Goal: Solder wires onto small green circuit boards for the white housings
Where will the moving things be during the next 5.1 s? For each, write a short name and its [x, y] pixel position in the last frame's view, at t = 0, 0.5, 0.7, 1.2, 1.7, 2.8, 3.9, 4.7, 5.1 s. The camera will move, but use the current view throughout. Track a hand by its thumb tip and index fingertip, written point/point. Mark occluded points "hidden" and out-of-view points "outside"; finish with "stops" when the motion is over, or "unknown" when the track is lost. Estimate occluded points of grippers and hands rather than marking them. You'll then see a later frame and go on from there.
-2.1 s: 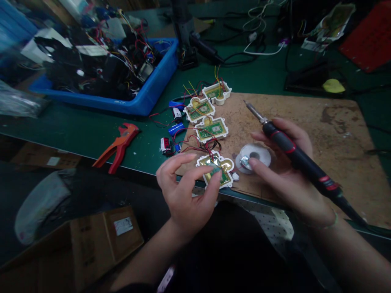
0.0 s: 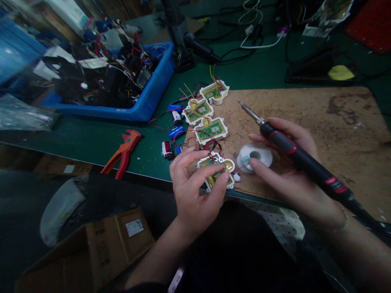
black and red soldering iron: [293, 153] [293, 152] [293, 152] [294, 152] [295, 152] [335, 151] [314, 159] stops
left hand: [222, 172]/[223, 167] [235, 165]/[239, 159] [234, 165]/[239, 157] [238, 164]/[239, 170] stops
right hand: [251, 166]/[271, 121] [249, 165]/[270, 121] [249, 165]/[270, 122] [249, 166]/[270, 122] [250, 168]/[274, 122] [359, 138]/[336, 148] [316, 144]/[312, 158] [313, 146]/[311, 157] [316, 143]/[311, 157]

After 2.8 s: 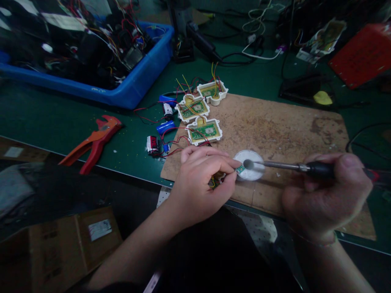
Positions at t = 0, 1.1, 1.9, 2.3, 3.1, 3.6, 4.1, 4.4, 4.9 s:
black and red soldering iron: [324, 170] [306, 176] stops
right hand: [347, 161]/[324, 167] [309, 162]/[304, 174] [306, 163]/[303, 173] [309, 161]/[303, 173] [314, 161]/[311, 173] [309, 162]/[302, 175] [310, 164]/[306, 178] [314, 164]/[311, 178] [307, 164]/[304, 176]

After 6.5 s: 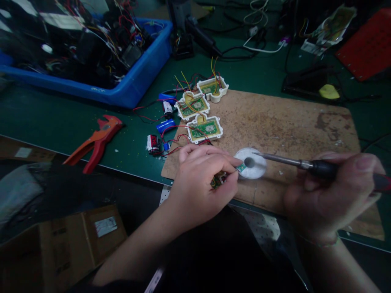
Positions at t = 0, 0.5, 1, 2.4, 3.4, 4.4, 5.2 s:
black and red soldering iron: [330, 170] [337, 172] [353, 170] [327, 172] [315, 176] [342, 177] [339, 168]
left hand: [232, 171]/[234, 179] [228, 179]/[232, 174] [223, 214]/[221, 202] [234, 170]/[237, 179] [234, 172]/[235, 180] [206, 220]/[205, 221] [208, 244]/[221, 244]
right hand: [373, 158]/[326, 167] [374, 161]/[338, 168] outside/[357, 168] [336, 162]/[320, 168] [321, 156]/[308, 170] [375, 170]/[342, 176] [387, 166]/[338, 167]

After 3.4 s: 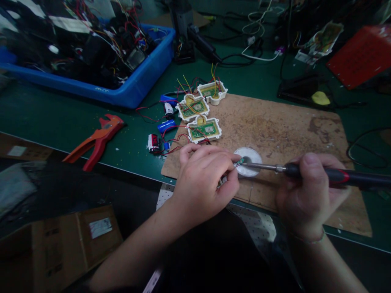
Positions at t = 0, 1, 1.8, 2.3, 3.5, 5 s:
black and red soldering iron: [305, 173] [330, 174] [326, 166] [297, 156] [283, 161] [282, 161]
short piece of solder wire: hidden hidden [227, 223] [199, 178] [213, 161] [210, 163]
left hand: [232, 170]/[232, 177] [205, 216]/[203, 216] [206, 237]/[218, 237] [194, 187]/[194, 182] [205, 171]/[205, 178] [203, 172]/[202, 180]
right hand: [310, 154]/[299, 168] [356, 167]/[329, 174] [366, 163]/[325, 164] [320, 147]/[293, 155] [296, 151]/[279, 157] [294, 152]/[278, 157]

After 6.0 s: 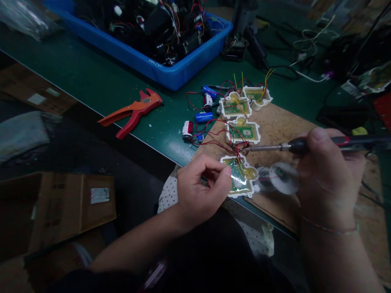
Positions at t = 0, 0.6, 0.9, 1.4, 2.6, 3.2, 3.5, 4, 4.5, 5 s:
black and red soldering iron: [309, 145] [304, 149] [303, 149] [302, 149] [303, 152] [302, 153] [302, 153] [302, 153] [302, 149] [301, 150]
left hand: [226, 169]/[225, 177] [229, 169]/[229, 175] [230, 169]/[229, 175] [229, 169]/[227, 175] [230, 176]/[227, 183] [230, 174]/[228, 182] [230, 175]/[227, 181] [229, 174]/[227, 182] [229, 168]/[226, 174] [230, 168]/[228, 173]
right hand: [310, 133]/[302, 142] [306, 134]/[298, 146] [304, 137]/[297, 145] [304, 137]/[296, 146] [304, 140]/[297, 151] [303, 140]/[297, 152] [304, 140]/[297, 152] [303, 141]/[297, 152] [309, 138]/[297, 145] [303, 138]/[295, 148]

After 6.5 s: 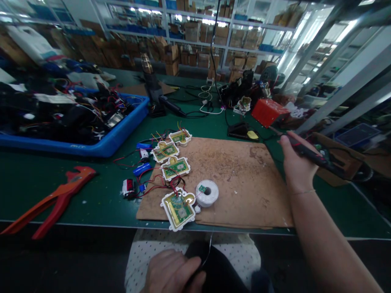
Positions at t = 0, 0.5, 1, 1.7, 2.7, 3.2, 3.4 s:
black and red soldering iron: [307, 153] [307, 151] [275, 171] [251, 180] [242, 175] [246, 184] [243, 185]
short piece of solder wire: [209, 250] [209, 251] [169, 219] [197, 191] hidden hidden hidden
left hand: [196, 268]/[191, 272] [191, 266]/[186, 279] [165, 233]/[166, 231] [192, 199]/[196, 191] [197, 199]/[198, 201] stops
right hand: [287, 138]/[290, 132] [291, 137]/[291, 136] [282, 173]/[275, 169] [252, 179]/[248, 174] [243, 172]/[238, 169] [247, 171]/[246, 181] [242, 174]/[244, 183]

